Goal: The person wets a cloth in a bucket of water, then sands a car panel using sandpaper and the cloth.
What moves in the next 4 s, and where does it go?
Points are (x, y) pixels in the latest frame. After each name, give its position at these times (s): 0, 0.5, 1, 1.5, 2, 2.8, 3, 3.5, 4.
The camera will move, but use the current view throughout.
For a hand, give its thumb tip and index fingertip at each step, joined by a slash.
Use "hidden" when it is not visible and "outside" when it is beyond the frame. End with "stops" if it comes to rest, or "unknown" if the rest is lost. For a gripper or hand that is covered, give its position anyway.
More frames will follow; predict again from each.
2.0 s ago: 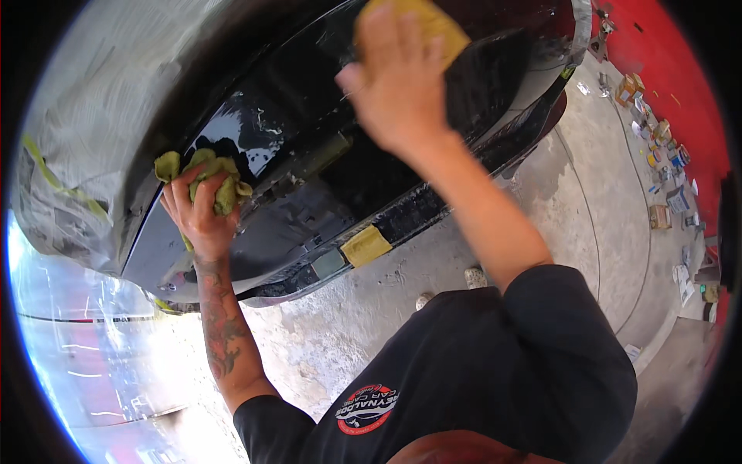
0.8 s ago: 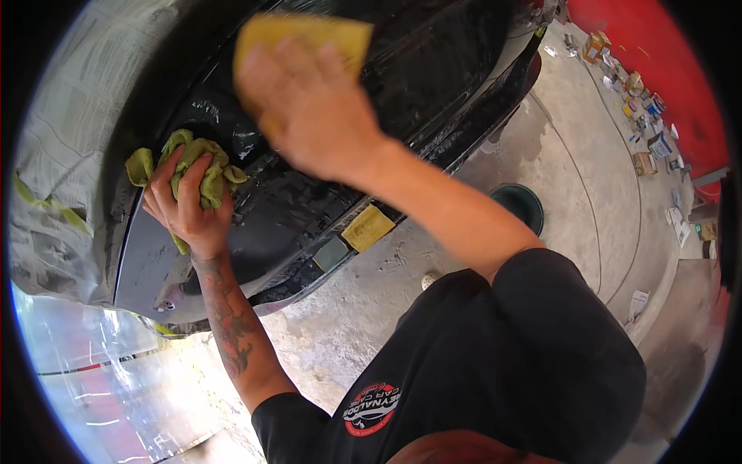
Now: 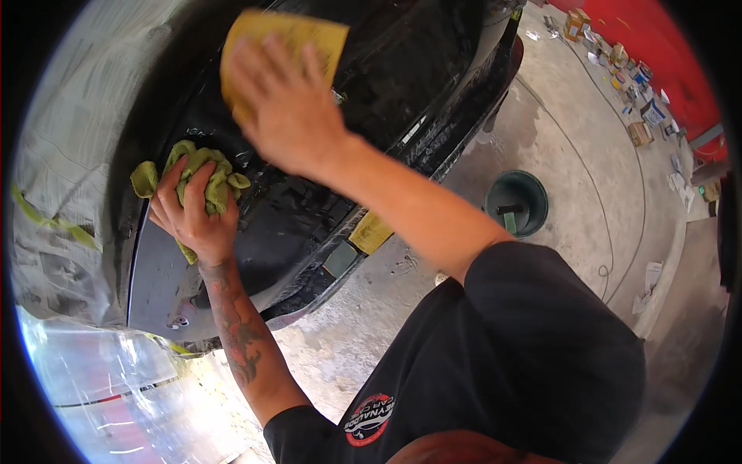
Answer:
yellow-green cloth: (197, 181) (196, 180) (209, 168) (245, 127) (238, 134) (240, 135) (242, 132) (242, 131) (237, 134)
yellow 2000-grit sandpaper around a sanding block: (282, 63) outside outside outside outside outside outside outside outside
left hand: (217, 179)/(210, 160) (218, 180)/(210, 161) (231, 170)/(226, 150) (265, 139)/(266, 112) (260, 146)/(256, 121) (261, 145)/(252, 123) (261, 144)/(254, 121) (258, 145)/(255, 119) (250, 146)/(248, 119)
right hand: (243, 118)/(242, 52) outside outside outside outside outside outside outside outside

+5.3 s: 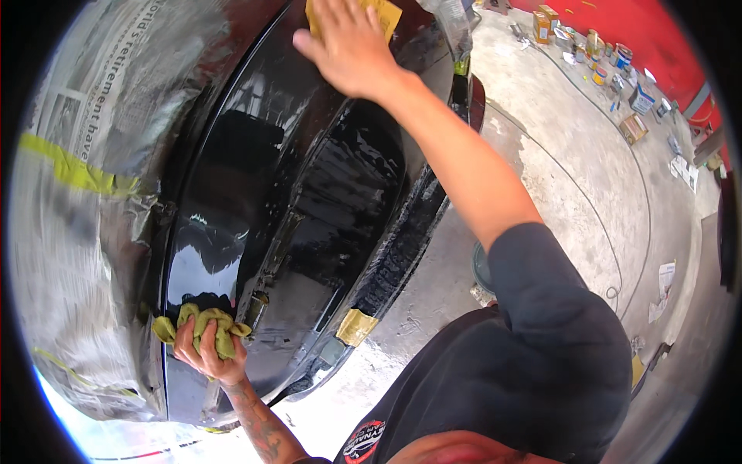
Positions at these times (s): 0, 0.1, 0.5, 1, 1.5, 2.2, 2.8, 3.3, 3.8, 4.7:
yellow-green cloth: (203, 331) (206, 328) (193, 273) (182, 351) (184, 359) (184, 352) (185, 352) (185, 352) (194, 329) (192, 339)
yellow 2000-grit sandpaper around a sanding block: (354, 19) (349, 21) (259, 241) (235, 308) (216, 267) (217, 276) (318, 127) (311, 69) (343, 27) outside
left hand: (224, 330)/(210, 321) (238, 323)/(213, 317) (212, 267)/(193, 265) (192, 335)/(181, 344) (192, 342)/(182, 350) (194, 336)/(183, 344) (190, 341)/(179, 346) (194, 337)/(186, 343) (210, 320)/(199, 324) (206, 329)/(197, 331)
right hand: (304, 29)/outside (306, 29)/outside (244, 274)/(220, 228) (254, 344)/(220, 324) (217, 305)/(193, 274) (199, 306)/(181, 268) (209, 159)/(231, 96) (236, 99)/(266, 38) (282, 51)/(312, 3) (370, 6)/outside

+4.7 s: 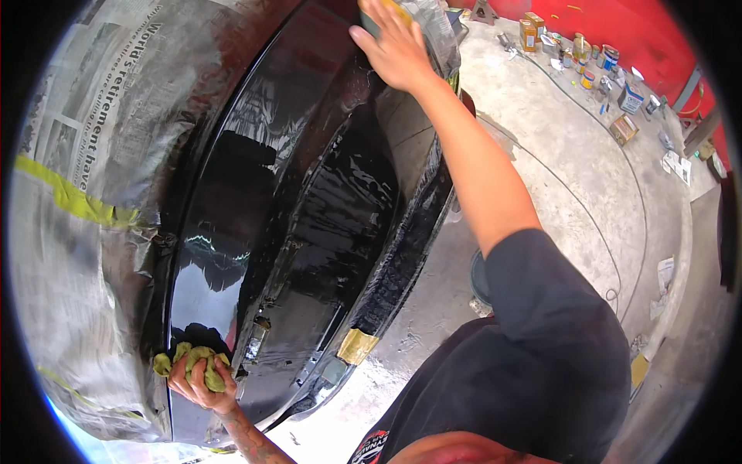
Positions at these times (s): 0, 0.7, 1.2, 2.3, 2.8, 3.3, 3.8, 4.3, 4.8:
yellow-green cloth: (196, 367) (197, 363) (195, 362) (191, 361) (191, 356) (200, 308) (198, 315) stops
yellow 2000-grit sandpaper around a sanding block: (387, 16) (395, 25) (401, 31) (424, 65) (440, 87) (439, 100) (413, 165) (435, 109) (441, 96)
left hand: (209, 357)/(200, 359) (209, 356)/(199, 358) (207, 355)/(196, 356) (202, 353)/(193, 355) (202, 348)/(191, 348) (217, 300)/(205, 298) (211, 306)/(199, 304) unknown
right hand: (353, 30)/outside outside (334, 27)/outside (389, 67)/(415, 43) (409, 87)/(430, 69) (427, 97)/(442, 86) (390, 180)/(414, 159) (422, 112)/(437, 99) (433, 94)/(441, 87)

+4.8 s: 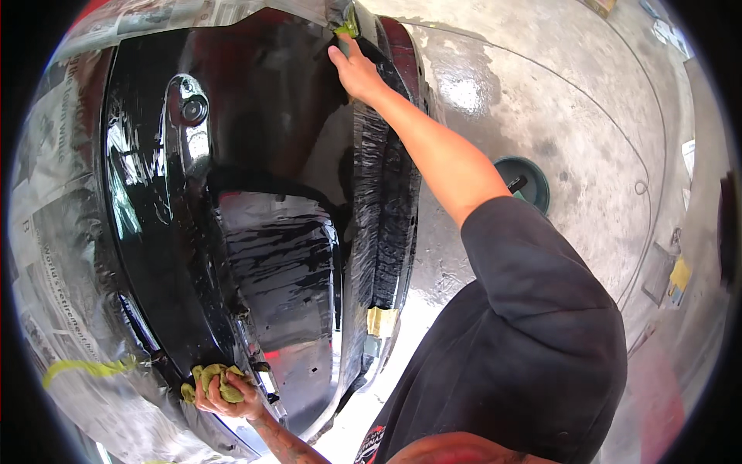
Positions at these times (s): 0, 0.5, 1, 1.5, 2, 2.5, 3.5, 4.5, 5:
yellow 2000-grit sandpaper around a sanding block: (344, 49) (352, 72) (349, 50) (342, 54) (295, 31) (305, 33) (324, 38) (332, 44) (321, 50)
right hand: (330, 54)/(342, 37) (328, 65)/(334, 40) (337, 63)/(345, 40) (327, 65)/(334, 36) (282, 49)/(280, 13) (256, 44)/(251, 9) (305, 43)/(313, 15) (314, 44)/(331, 19) (306, 59)/(323, 27)

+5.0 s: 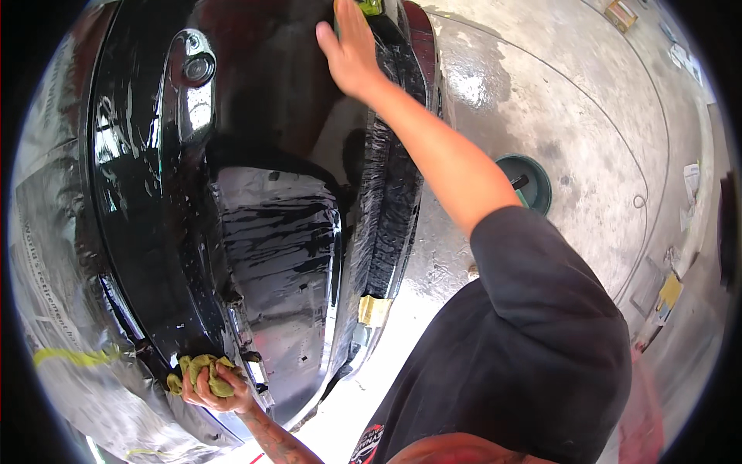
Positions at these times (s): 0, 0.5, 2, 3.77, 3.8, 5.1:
yellow-green cloth: (203, 376) (203, 367) (179, 311) (210, 367) stops
yellow 2000-grit sandpaper around a sanding block: (343, 20) (344, 8) (269, 123) (357, 41) (351, 62) (367, 71)
left hand: (210, 361)/(199, 363) (212, 358)/(201, 363) (199, 282)/(182, 297) (219, 348)/(211, 363) stops
right hand: (327, 28)/outside (271, 31)/outside (234, 172)/(233, 102) (324, 69)/(346, 31) (321, 97)/(342, 54) (331, 98)/(358, 64)

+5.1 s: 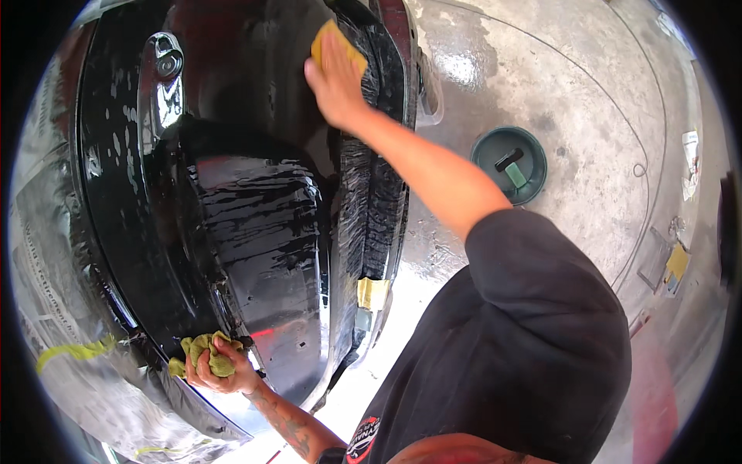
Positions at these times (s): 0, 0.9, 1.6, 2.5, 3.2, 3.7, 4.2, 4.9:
yellow 2000-grit sandpaper around a sanding block: (337, 52) (332, 5) (333, 114) (334, 104) (331, 64) (334, 93) (311, 1) (324, 133)
right hand: (303, 81)/(329, 47) (311, 17)/outside (306, 161)/(325, 113) (306, 139)/(326, 94) (300, 92)/(324, 51) (306, 126)/(326, 81) (285, 6)/outside (288, 188)/(300, 129)

